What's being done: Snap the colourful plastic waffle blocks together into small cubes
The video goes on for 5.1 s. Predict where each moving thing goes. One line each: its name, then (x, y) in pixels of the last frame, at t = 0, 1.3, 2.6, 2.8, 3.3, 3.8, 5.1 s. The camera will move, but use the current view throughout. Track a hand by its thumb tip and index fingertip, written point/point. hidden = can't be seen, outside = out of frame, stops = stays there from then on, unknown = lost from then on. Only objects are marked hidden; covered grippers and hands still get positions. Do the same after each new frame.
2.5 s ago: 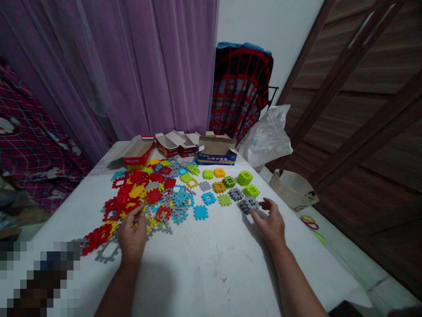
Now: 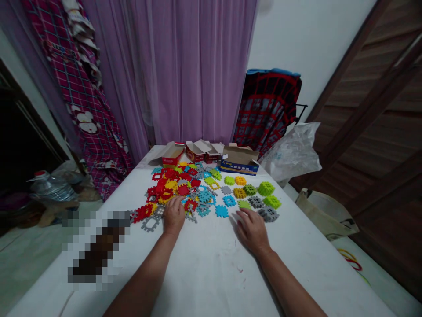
grey waffle block: hidden (202, 177) (218, 202) (213, 202) (214, 199) (213, 205) (270, 211)
right hand: (240, 222)/(235, 213) (202, 180)/(200, 176) (213, 201)/(214, 197) (206, 206)/(211, 198) (215, 203)/(209, 196) (207, 206)/(212, 203) (271, 216)/(283, 211)

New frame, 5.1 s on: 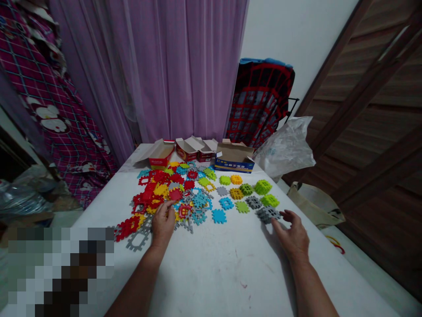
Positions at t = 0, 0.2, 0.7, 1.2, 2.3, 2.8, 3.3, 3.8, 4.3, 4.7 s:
right hand: (272, 218)/(282, 211) (271, 218)/(281, 212) (271, 217)/(280, 211) (269, 218)/(277, 211) (266, 215)/(279, 214) (264, 216)/(274, 215) (264, 217)/(275, 215) stops

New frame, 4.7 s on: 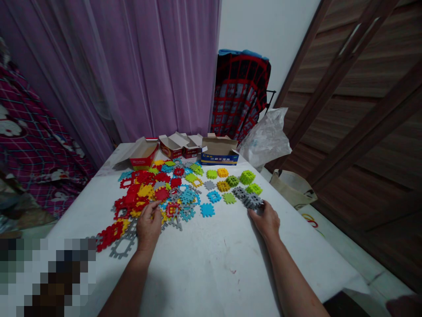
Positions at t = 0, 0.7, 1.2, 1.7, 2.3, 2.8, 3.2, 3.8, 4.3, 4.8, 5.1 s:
red waffle block: (175, 182) (175, 182) (175, 182) (175, 182) (174, 183) (179, 179) (187, 181) (186, 182) (187, 181) (191, 177) (210, 196)
right hand: (251, 209)/(261, 201) (253, 207)/(263, 200) (221, 197)/(219, 195) (200, 186)/(200, 186) (179, 186)/(177, 182) (179, 180)/(180, 182) (196, 170)/(196, 174) (181, 171)/(182, 174) (188, 174)/(187, 172) (189, 182)/(193, 173) (215, 191)/(213, 193)

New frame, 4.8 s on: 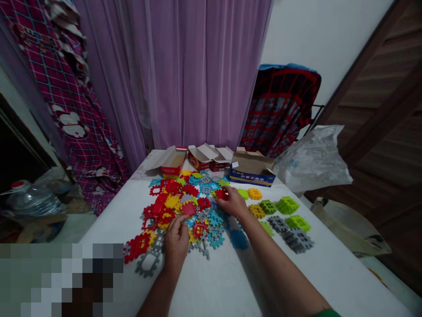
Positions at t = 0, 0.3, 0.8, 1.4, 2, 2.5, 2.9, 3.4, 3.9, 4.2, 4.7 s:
red waffle block: (222, 195) (247, 223) (264, 241) (262, 258) (259, 241) stops
red waffle block: (189, 210) (189, 210) (189, 210) (189, 210) (189, 210) (189, 210) (189, 210) (189, 210) (189, 210) (189, 209) (208, 218)
left hand: (184, 222)/(188, 217) (185, 222)/(188, 217) (185, 222)/(187, 217) (185, 222)/(187, 216) (186, 223)/(187, 216) (186, 222)/(187, 216) (185, 223)/(187, 217) (185, 222)/(188, 217) (177, 222)/(180, 215) stops
right hand: (218, 199)/(222, 189) (251, 217)/(245, 217) (261, 241)/(255, 236) (258, 265)/(256, 248) (251, 243)/(259, 237) (253, 241)/(257, 239) (243, 223)/(252, 215) (241, 220)/(249, 214) (233, 215)/(236, 212) (187, 214)/(192, 196) (220, 217)/(209, 213)

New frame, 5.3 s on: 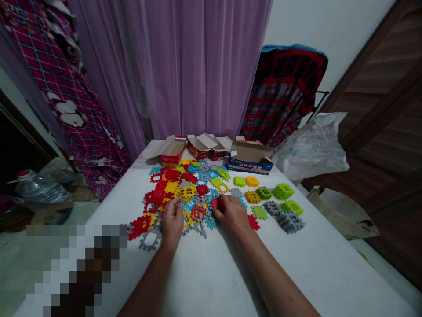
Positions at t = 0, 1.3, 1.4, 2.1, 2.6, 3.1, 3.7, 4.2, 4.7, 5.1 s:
red waffle block: (216, 205) (251, 220) stops
right hand: (216, 209)/(219, 196) (252, 227)/(250, 216) (253, 227)/(251, 216) (259, 227)/(256, 221) (263, 236)/(256, 233) (263, 233)/(261, 228) (249, 228)/(257, 221) (250, 229)/(255, 221) (254, 225)/(257, 221) (262, 218)/(264, 213)

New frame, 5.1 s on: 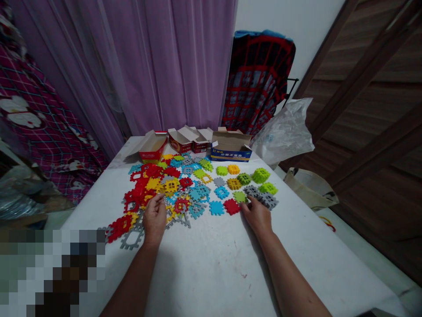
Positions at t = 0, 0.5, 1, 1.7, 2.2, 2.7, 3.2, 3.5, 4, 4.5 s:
right hand: (243, 203)/(245, 197) (242, 203)/(245, 201) (242, 202)/(245, 200) (237, 199)/(247, 197) (239, 200)/(246, 199) (242, 205)/(248, 199) (247, 210)/(247, 205) (242, 208)/(243, 202) (228, 212)/(235, 202) (231, 213)/(235, 203)

